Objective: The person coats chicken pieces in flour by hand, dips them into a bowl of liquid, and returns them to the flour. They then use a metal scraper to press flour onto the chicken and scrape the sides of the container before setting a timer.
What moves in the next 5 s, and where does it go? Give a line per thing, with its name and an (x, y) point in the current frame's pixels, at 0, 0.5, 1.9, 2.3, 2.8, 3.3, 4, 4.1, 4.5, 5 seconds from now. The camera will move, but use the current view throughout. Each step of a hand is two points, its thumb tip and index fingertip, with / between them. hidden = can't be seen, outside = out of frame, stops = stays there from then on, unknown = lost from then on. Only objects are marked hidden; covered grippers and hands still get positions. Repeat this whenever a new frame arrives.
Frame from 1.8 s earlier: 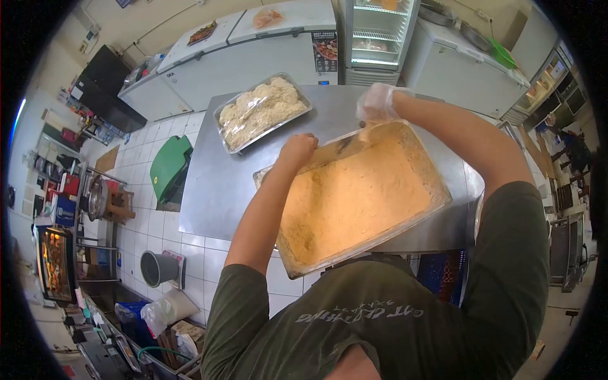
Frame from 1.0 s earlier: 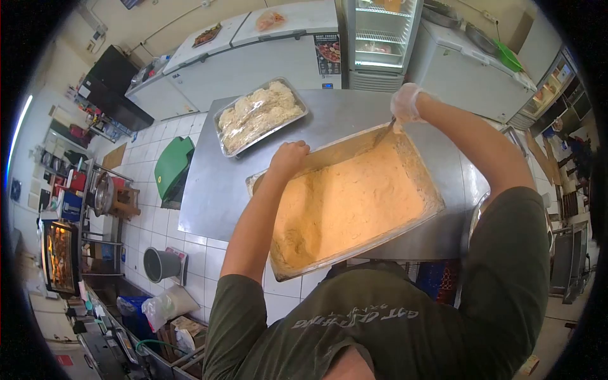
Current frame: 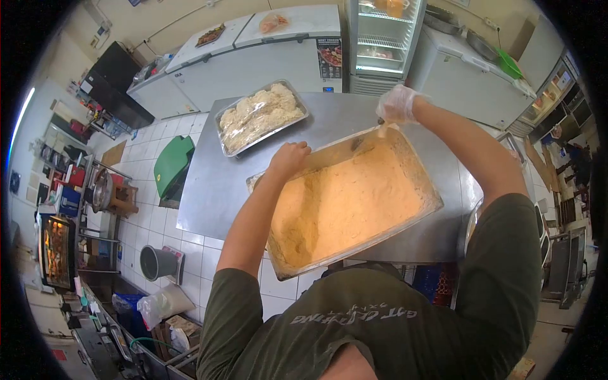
metal knife used as scraper: (374, 129) (389, 123) (409, 158) (412, 148) (424, 172) (429, 182) (420, 227) (410, 220) (344, 231) (354, 247)
large metal flour container: (346, 198) (347, 196) (344, 204) (345, 202) (344, 204) (345, 203) (333, 207) stops
left hand: (302, 157)/(304, 155) (300, 156)/(304, 153) (301, 159)/(303, 152) (299, 160)/(303, 151) (296, 159)/(301, 150) (297, 157)/(301, 149) (284, 221)/(291, 212) (279, 235)/(285, 227) (275, 257)/(276, 246) (323, 270)/(325, 250)
right hand: (395, 114)/(393, 112) (407, 109)/(407, 106) (414, 157)/(430, 145) (425, 160)/(436, 157) (427, 168)/(446, 163) (431, 187)/(451, 183) (422, 259)/(424, 252) (416, 250)/(422, 254) (365, 240)/(378, 237) (384, 243)/(381, 237)

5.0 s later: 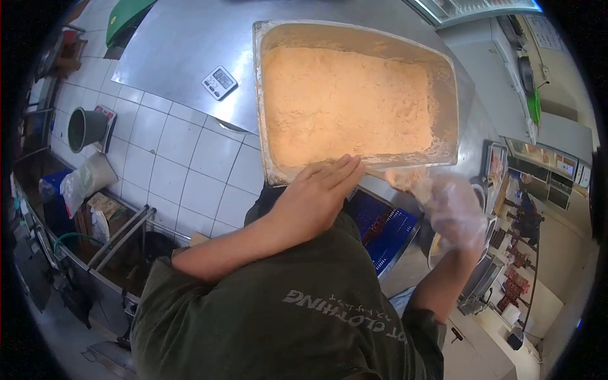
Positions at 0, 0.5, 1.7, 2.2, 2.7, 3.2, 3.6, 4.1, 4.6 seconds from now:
metal knife used as scraper: (385, 175) (389, 168) (404, 169) (401, 177) (418, 157) (388, 166) (391, 166) (466, 152) (458, 160)
left hand: (343, 192)/(361, 168) (362, 182)/(370, 162) (377, 181)/(381, 166) (380, 196)/(391, 173) (255, 77)/(266, 52) (196, 124)/(193, 106) (214, 194)/(211, 189) (217, 177)/(218, 175) (212, 190)/(214, 188)
right hand: (427, 192)/(426, 182) (427, 171)/(429, 168) (438, 170)/(443, 165) (437, 193)/(436, 184) (455, 174)/(448, 165) (443, 180)/(439, 176) (450, 178)/(453, 177) (472, 153)/(483, 164) (474, 163)/(475, 163)

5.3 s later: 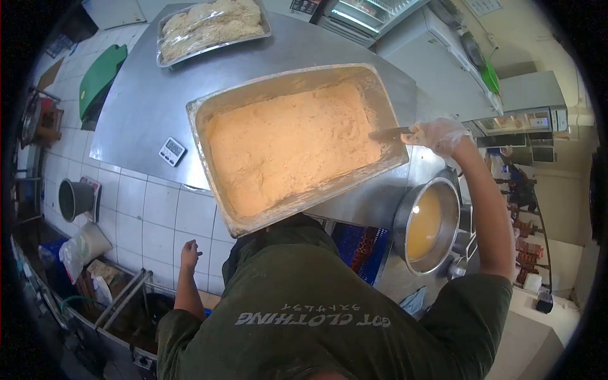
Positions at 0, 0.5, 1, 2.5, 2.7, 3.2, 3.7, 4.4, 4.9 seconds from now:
metal knife used as scraper: (395, 133) (395, 131) (398, 134) (391, 104) (391, 103) (391, 103) (386, 82) (368, 142) (368, 133)
left hand: (194, 243)/(195, 240) (230, 273)/(228, 270) (232, 277)/(231, 274) (234, 278)/(233, 275) (232, 277)/(231, 274) (235, 279)/(233, 276) (231, 274)/(233, 275) (234, 283)/(233, 281) (214, 249)/(212, 245)
right hand: (413, 142)/(423, 134) (406, 130)/(418, 122) (408, 133)/(419, 123) (404, 118)/(411, 105) (405, 114)/(411, 102) (404, 105)/(412, 93) (407, 77)/(409, 73) (400, 155)/(400, 154) (377, 145)/(378, 148)

